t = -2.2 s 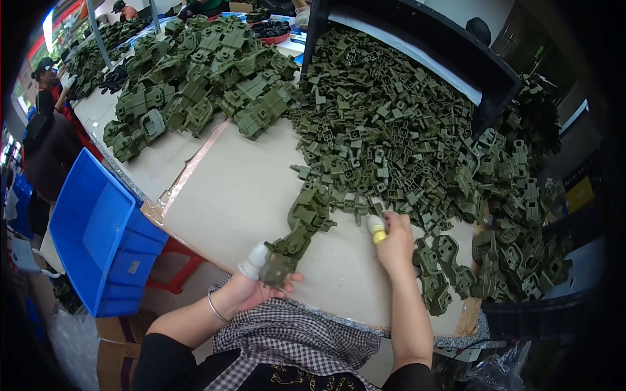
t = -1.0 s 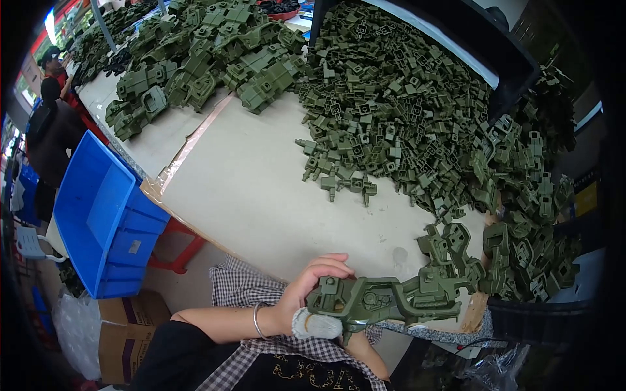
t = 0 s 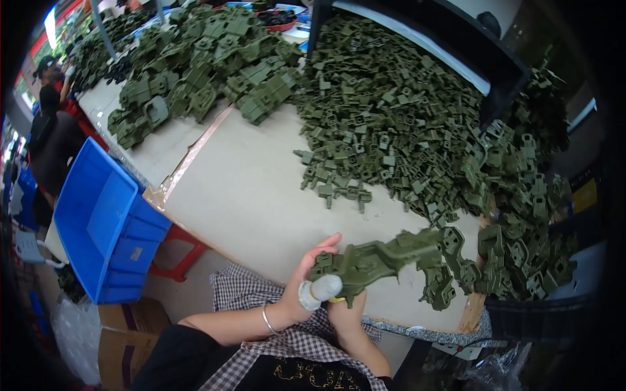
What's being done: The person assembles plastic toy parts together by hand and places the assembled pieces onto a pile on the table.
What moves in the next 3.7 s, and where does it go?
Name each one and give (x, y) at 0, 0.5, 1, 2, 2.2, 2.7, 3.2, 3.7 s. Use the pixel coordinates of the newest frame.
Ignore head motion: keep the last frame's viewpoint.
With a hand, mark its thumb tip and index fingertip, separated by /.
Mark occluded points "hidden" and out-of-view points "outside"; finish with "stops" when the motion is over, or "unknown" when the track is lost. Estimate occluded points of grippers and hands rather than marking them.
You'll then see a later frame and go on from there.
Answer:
green toy vehicle half shell: (377, 261) (306, 249) (318, 249) (315, 239) (317, 235) (298, 241) (333, 254) (339, 260)
green toy vehicle half shell: (436, 279) (436, 279) (360, 256) (343, 245) (346, 240) (314, 235) (354, 255) (361, 259)
left hand: (339, 286)/(336, 248) (274, 238)/(319, 235) (301, 243)/(336, 232) (320, 242)/(333, 230) (315, 236)/(334, 227) (312, 245)/(321, 216) (335, 268)/(347, 238) (340, 262)/(348, 250)
right hand: (328, 283)/(331, 270) (427, 295)/(457, 272) (340, 300)/(384, 270) (325, 292)/(362, 256) (325, 287)/(363, 253) (325, 296)/(359, 251) (345, 283)/(360, 244) (347, 283)/(360, 246)

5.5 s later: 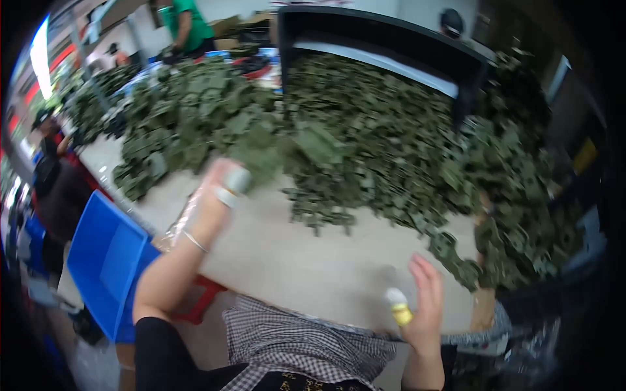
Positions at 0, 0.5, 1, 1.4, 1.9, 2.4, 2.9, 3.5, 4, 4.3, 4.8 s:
green toy vehicle half shell: hidden (491, 243) (476, 254) (326, 285) (330, 298) (348, 303) (305, 293) (312, 223) (306, 278) (315, 322) (339, 331)
green toy vehicle half shell: hidden (499, 241) (487, 251) (343, 282) (350, 296) (372, 309) (421, 301) (426, 272) stops
green toy vehicle half shell: hidden hidden hidden (502, 281) (484, 263) stops
green toy vehicle half shell: hidden hidden hidden (506, 277) (490, 262) stops
left hand: (234, 181)/(240, 168) (169, 130)/(169, 133) (263, 225)/(272, 204) (301, 273)/(319, 245) (318, 276)/(333, 261) (355, 307)/(355, 273) (290, 260)/(308, 262) (323, 192)/(317, 188) (304, 242)/(324, 244) (324, 324)/(338, 292) (336, 324)/(344, 313)
right hand: (386, 298)/(411, 265) (481, 275)/(503, 258) (500, 289)/(499, 282) (377, 311)/(395, 287) (469, 292)/(500, 287) (366, 309)/(388, 280) (409, 295)/(435, 274) (406, 213)/(403, 196) (359, 290)/(358, 275) (355, 324)/(353, 318) (361, 337)/(360, 317)

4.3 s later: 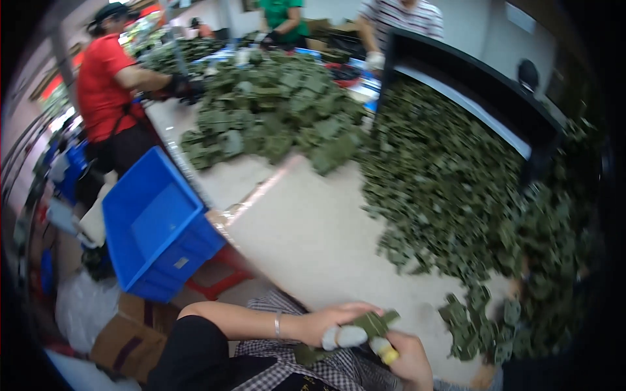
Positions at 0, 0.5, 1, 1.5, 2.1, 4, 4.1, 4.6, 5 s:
green toy vehicle half shell: (347, 337) (361, 351) (369, 351) (384, 344) (339, 259) (416, 346) (417, 343) (413, 330) (410, 342)
left hand: (358, 342)/(380, 315) (364, 344)/(373, 336) (365, 367)/(373, 354) (363, 348)/(387, 321) (307, 267)/(335, 286) (379, 358)/(388, 322) (382, 354)/(388, 319) (378, 335)/(387, 308) (379, 344)/(387, 315)
right hand: (380, 349)/(380, 343) (377, 363)/(383, 344) (376, 345)/(378, 327) (403, 338)/(400, 338) (407, 279)/(412, 265) (356, 354)/(361, 345) (354, 353)/(360, 344) (366, 329)/(370, 316) (356, 340)/(364, 323)

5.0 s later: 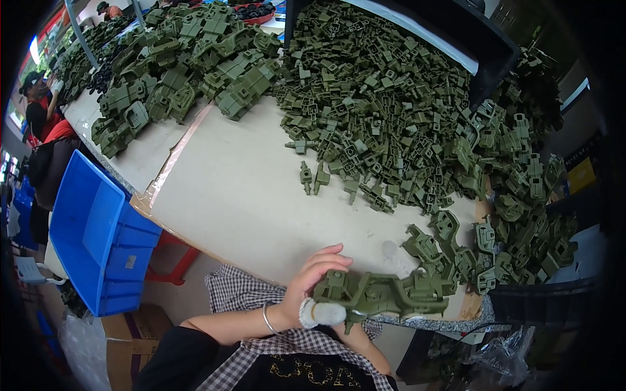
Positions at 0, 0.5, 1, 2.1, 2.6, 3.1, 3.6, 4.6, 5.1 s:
green toy vehicle half shell: (381, 294) (328, 255) (300, 249) (318, 239) (318, 233) (298, 243) (318, 242) (344, 250) (345, 258)
green toy vehicle half shell: (425, 251) (425, 251) (405, 266) (341, 239) (341, 236) (303, 235) (323, 235) (346, 233) (349, 242)
left hand: (347, 304)/(347, 269) (322, 261)/(334, 242) (277, 232)/(312, 229) (322, 248)/(337, 227) (320, 237)/(335, 218) (308, 240)/(314, 211) (345, 272)/(357, 240) (303, 241)/(325, 204) (320, 250)/(324, 224)
right hand: (322, 300)/(325, 279) (335, 310)/(337, 298) (403, 295)/(437, 276) (323, 296)/(360, 264) (325, 285)/(362, 255) (334, 290)/(365, 249) (344, 278)/(362, 239) (375, 274)/(385, 234) (343, 261)/(350, 232)

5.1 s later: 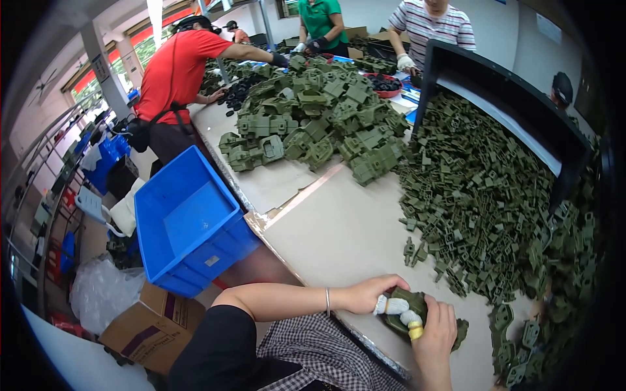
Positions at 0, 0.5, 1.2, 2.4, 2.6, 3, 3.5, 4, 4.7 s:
green toy vehicle half shell: (416, 321) (421, 319) (312, 87) hidden hidden hidden hidden hidden hidden
green toy vehicle half shell: (423, 309) (426, 309) (320, 87) hidden hidden hidden hidden hidden hidden
green toy vehicle half shell: (524, 352) (524, 352) (524, 352) (415, 319) (401, 306) (388, 307) (397, 347) (401, 350) (360, 322)
green toy vehicle half shell: (527, 351) (527, 351) (527, 351) (432, 327) (418, 311) (405, 313) (418, 357) (424, 359) (500, 340)
green toy vehicle half shell: (502, 340) (502, 340) (502, 340) (477, 319) (460, 310) (506, 343) (516, 338) stops
small green plastic toy fitting: hidden hidden hidden hidden hidden hidden (459, 278) (459, 278) (449, 285)
left hand: (399, 309)/(408, 289) (399, 316)/(412, 294) (304, 98)/(297, 93) (437, 305)/(448, 295) (413, 276)/(429, 285) (397, 281)/(412, 287) (405, 352)/(418, 333) (402, 349)/(416, 325) (361, 282)/(385, 314)
right hand: (414, 322)/(429, 299) (414, 322)/(429, 302) (462, 358)/(488, 342) (435, 357)/(451, 341) (439, 341)/(461, 322) (485, 354)/(501, 344) (418, 351)/(451, 327) (431, 351)/(464, 322) (452, 305)/(456, 297)

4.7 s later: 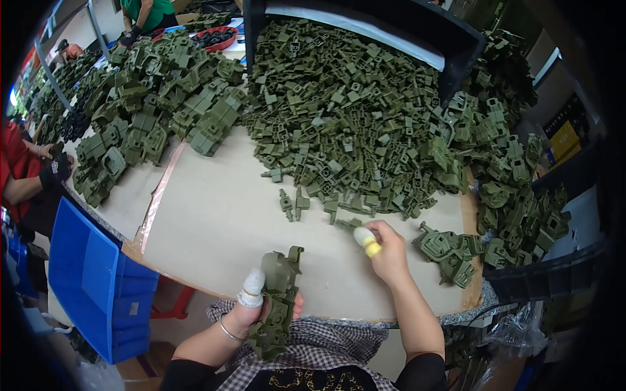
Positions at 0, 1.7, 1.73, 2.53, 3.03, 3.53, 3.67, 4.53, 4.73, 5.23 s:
green toy vehicle half shell: (277, 303) (344, 321) (344, 321) (353, 355) (343, 341) (318, 279) (265, 251) (353, 281) (370, 311) (374, 299)
left hand: (250, 267)/(298, 281) (338, 333)/(345, 290) (339, 332)/(345, 288) (331, 377)/(330, 357) (322, 359)/(318, 339) (288, 310)/(296, 286) (239, 269)/(267, 268) (309, 323)/(307, 279) (336, 339)/(333, 293) (345, 333)/(331, 295)
right hand: (365, 238)/(366, 229) (361, 327)/(359, 304) (362, 327)/(360, 303) (355, 347)/(355, 338) (347, 339)/(347, 329) (358, 296)/(354, 279) (350, 250)/(347, 229) (324, 310)/(325, 297) (312, 326)/(311, 307) (316, 337)/(316, 322)

